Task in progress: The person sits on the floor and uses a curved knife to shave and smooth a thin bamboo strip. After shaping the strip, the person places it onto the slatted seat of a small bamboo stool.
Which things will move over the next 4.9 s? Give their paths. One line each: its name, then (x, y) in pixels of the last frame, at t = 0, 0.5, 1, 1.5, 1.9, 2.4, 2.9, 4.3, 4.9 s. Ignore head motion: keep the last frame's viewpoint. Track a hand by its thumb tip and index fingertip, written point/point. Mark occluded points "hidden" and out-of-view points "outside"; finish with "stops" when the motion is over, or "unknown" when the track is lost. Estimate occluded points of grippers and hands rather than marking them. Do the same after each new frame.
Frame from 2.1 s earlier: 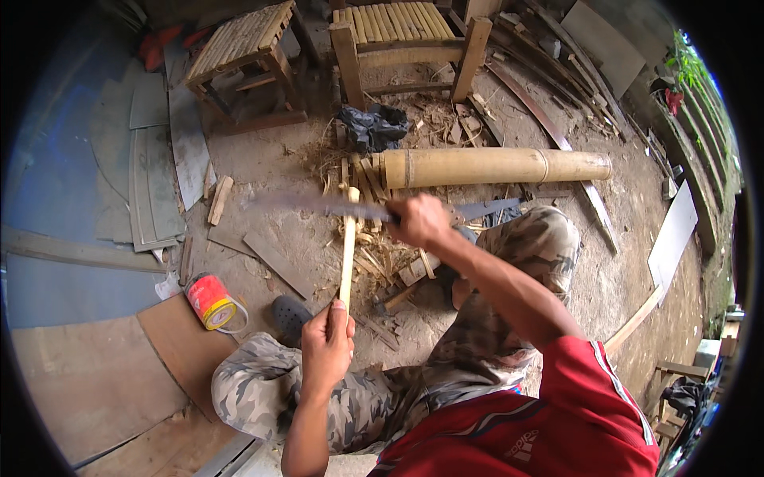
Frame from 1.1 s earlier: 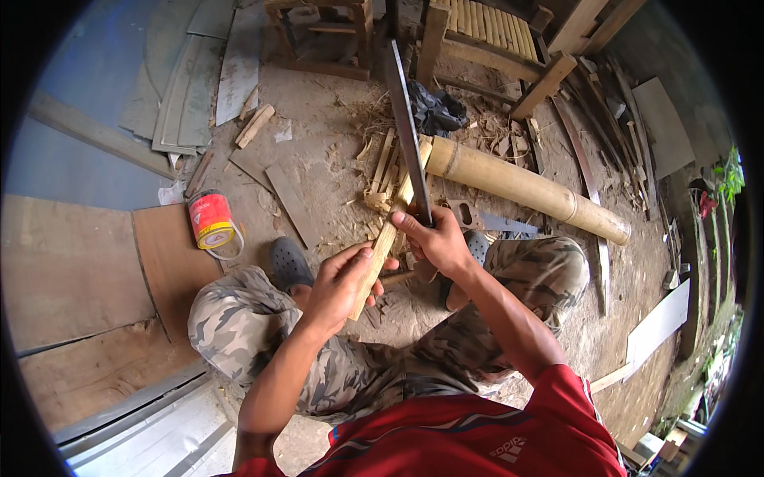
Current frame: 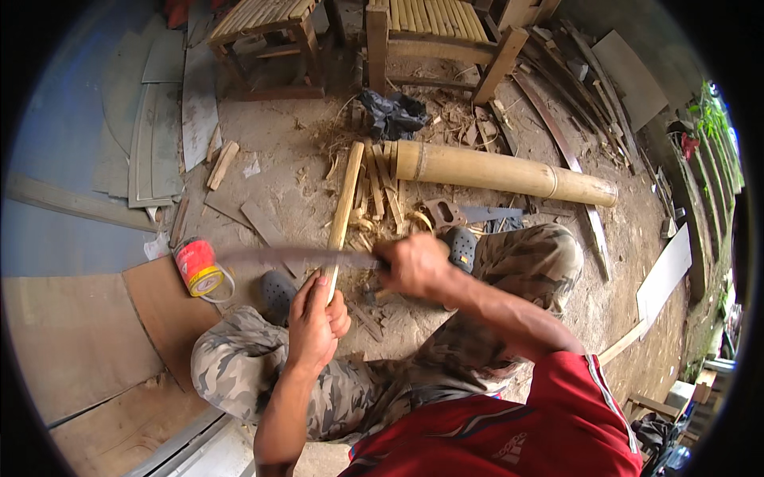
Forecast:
curved machete knife: (316, 256) (317, 238) (347, 186) (324, 226) (317, 259) (317, 234) (385, 138) (516, 115) (422, 157)
thin bamboo strip: (341, 221) (335, 209) (349, 220) (353, 192) (354, 195) (345, 211) (354, 229) (491, 178) (466, 144)
left hand: (324, 278)/(340, 276) (315, 270)/(338, 262) (323, 273)/(346, 259) (343, 276)/(345, 267) (348, 277)/(341, 258) (337, 269)/(332, 255) (341, 283)/(336, 265) (469, 222)/(475, 241) (460, 189)/(465, 193)
right hand: (383, 262)/(379, 254) (382, 242)/(384, 239) (402, 207)/(406, 209) (397, 255)/(393, 245) (395, 250)/(393, 244) (385, 237)/(390, 236) (423, 180)/(430, 188) (517, 174)/(515, 178) (476, 190)/(478, 189)

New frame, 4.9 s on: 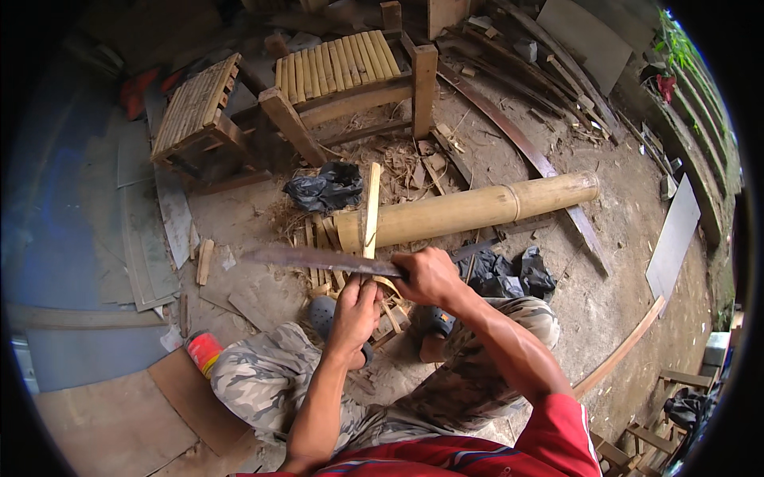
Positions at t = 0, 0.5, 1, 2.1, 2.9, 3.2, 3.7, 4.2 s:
curved machete knife: (332, 260) (338, 255) (344, 259) (332, 270) (350, 267) (356, 244) (326, 239) (355, 232)
thin bamboo strip: (370, 233) (372, 235) (358, 240) (364, 240) (354, 287) (338, 298) (328, 296) (359, 278)
left hand: (373, 283)/(379, 285) (374, 290)/(382, 286) (362, 293)/(367, 299) (368, 297)/(371, 294) (358, 338)/(361, 327) (342, 350)/(351, 347) (341, 345)/(332, 320) (354, 328)/(356, 314)
right hand: (394, 275)/(400, 270) (396, 269)/(397, 264) (398, 262)/(400, 259) (396, 272)/(402, 266) (397, 281)/(401, 278) (400, 267)/(404, 265) (337, 317)/(343, 308) (364, 298)/(369, 306)

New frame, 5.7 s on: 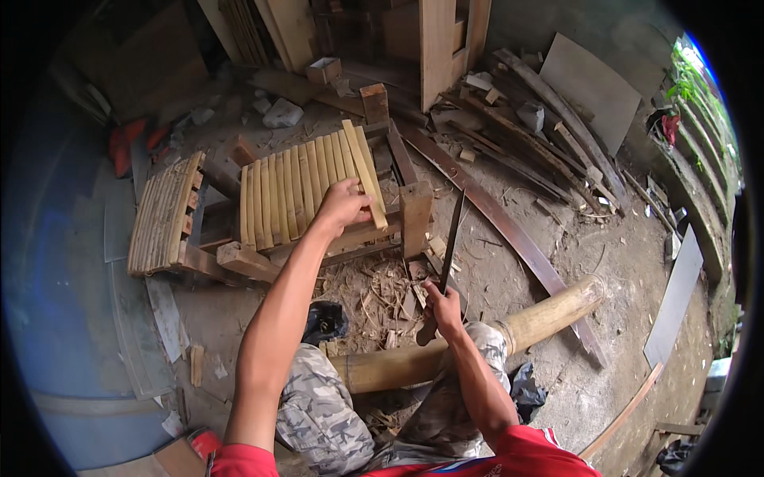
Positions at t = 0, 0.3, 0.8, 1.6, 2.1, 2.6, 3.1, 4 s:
thin bamboo strip: (364, 174) (378, 163) (382, 163) (383, 163) (386, 162) (384, 165) (386, 163) (379, 162)
left hand: (372, 199)/(359, 182) (382, 179)/(367, 165) (393, 199)/(397, 169) (402, 214)/(400, 172) (394, 181)/(384, 156) (389, 169)/(376, 142) stops

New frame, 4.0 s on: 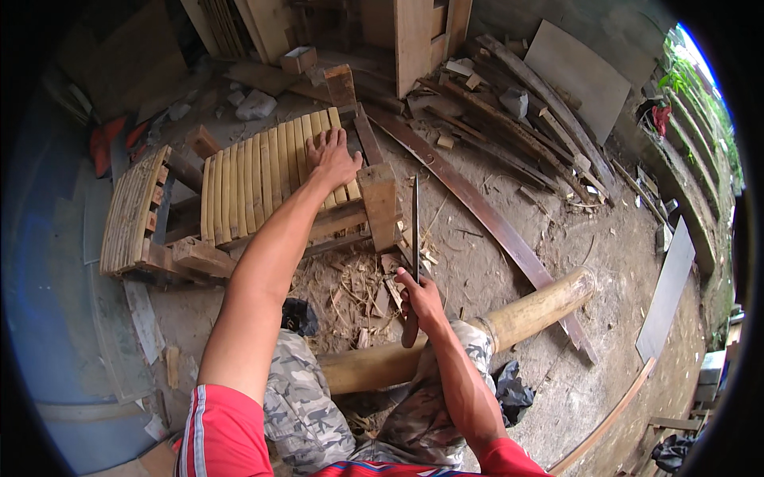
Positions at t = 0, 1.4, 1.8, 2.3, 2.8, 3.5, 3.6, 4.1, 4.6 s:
left hand: (357, 155)/(340, 128) (355, 154)/(339, 132) (356, 161)/(342, 133) (360, 156)/(348, 130) (363, 146)/(347, 123) (360, 145)/(344, 122) (357, 145)/(342, 122) (351, 148)/(342, 124) (307, 151)/(279, 144)

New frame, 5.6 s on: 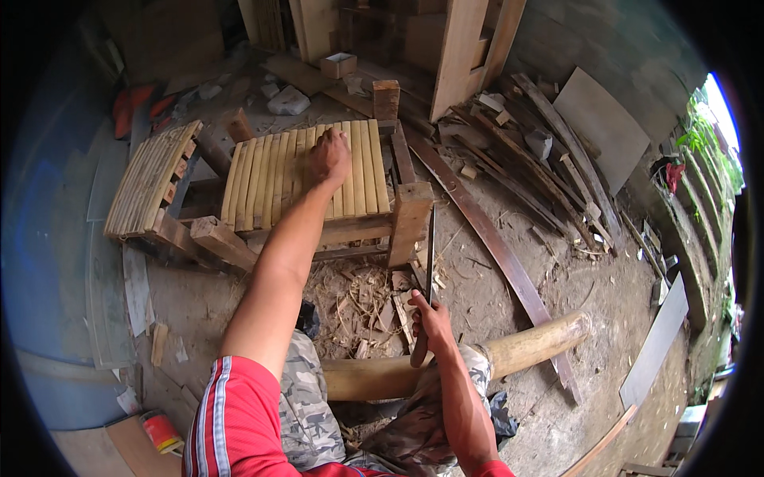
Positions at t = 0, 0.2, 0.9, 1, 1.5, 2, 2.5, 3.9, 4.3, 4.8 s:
curved machete knife: (430, 274) (432, 274) (450, 264) (461, 243) (387, 194) (403, 149) (406, 158) (409, 147) (402, 150) (408, 256)
left hand: (344, 133)/(336, 135) (355, 138)/(344, 147) (275, 276)/(268, 256) (211, 250)/(207, 237) (325, 234)/(329, 194) (332, 232)/(327, 182) (332, 192)/(318, 165) (318, 184)/(309, 161) (232, 176)/(233, 183) (238, 183)/(242, 190)
right hand: (414, 292)/(410, 305) (418, 293)/(414, 306) (431, 286)/(431, 286) (440, 283)/(458, 260) (372, 193)/(377, 178) (415, 170)/(418, 172) (444, 149)/(443, 143) (442, 159)/(444, 150) (433, 176)/(437, 164) (426, 307)/(435, 292)

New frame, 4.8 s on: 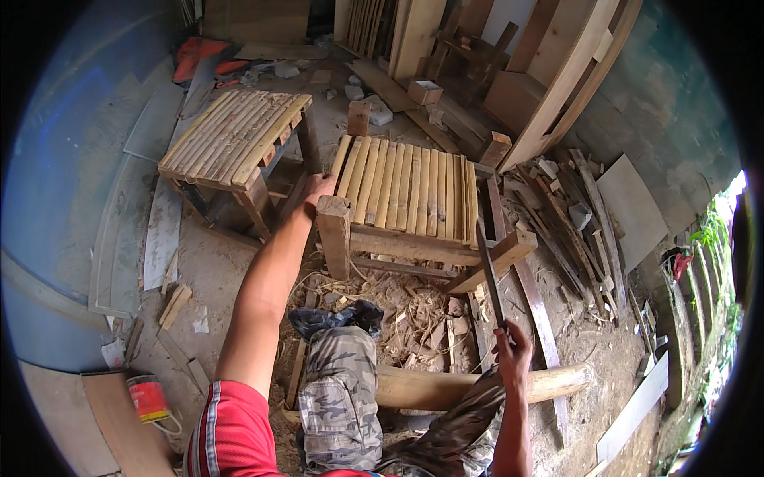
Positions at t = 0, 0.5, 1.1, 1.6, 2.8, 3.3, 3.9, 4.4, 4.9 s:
curved machete knife: (492, 286) (489, 305) (484, 309) (462, 307) (481, 304) (476, 310) (480, 311) (484, 312) (486, 310)
left hand: (335, 172)/(331, 181) (340, 171)/(337, 177) (341, 180)/(343, 181) (352, 176)/(355, 180) (427, 182)/(418, 185) (472, 225)/(460, 202) (471, 223)/(464, 202) (467, 219)/(465, 217) (464, 209)/(461, 206)
right hand: (500, 331)/(504, 321) (497, 345)/(500, 337) (493, 349)/(496, 340) (472, 356)/(476, 345) (480, 353)/(482, 343) (476, 357)/(479, 347) (479, 358)/(482, 347) stops

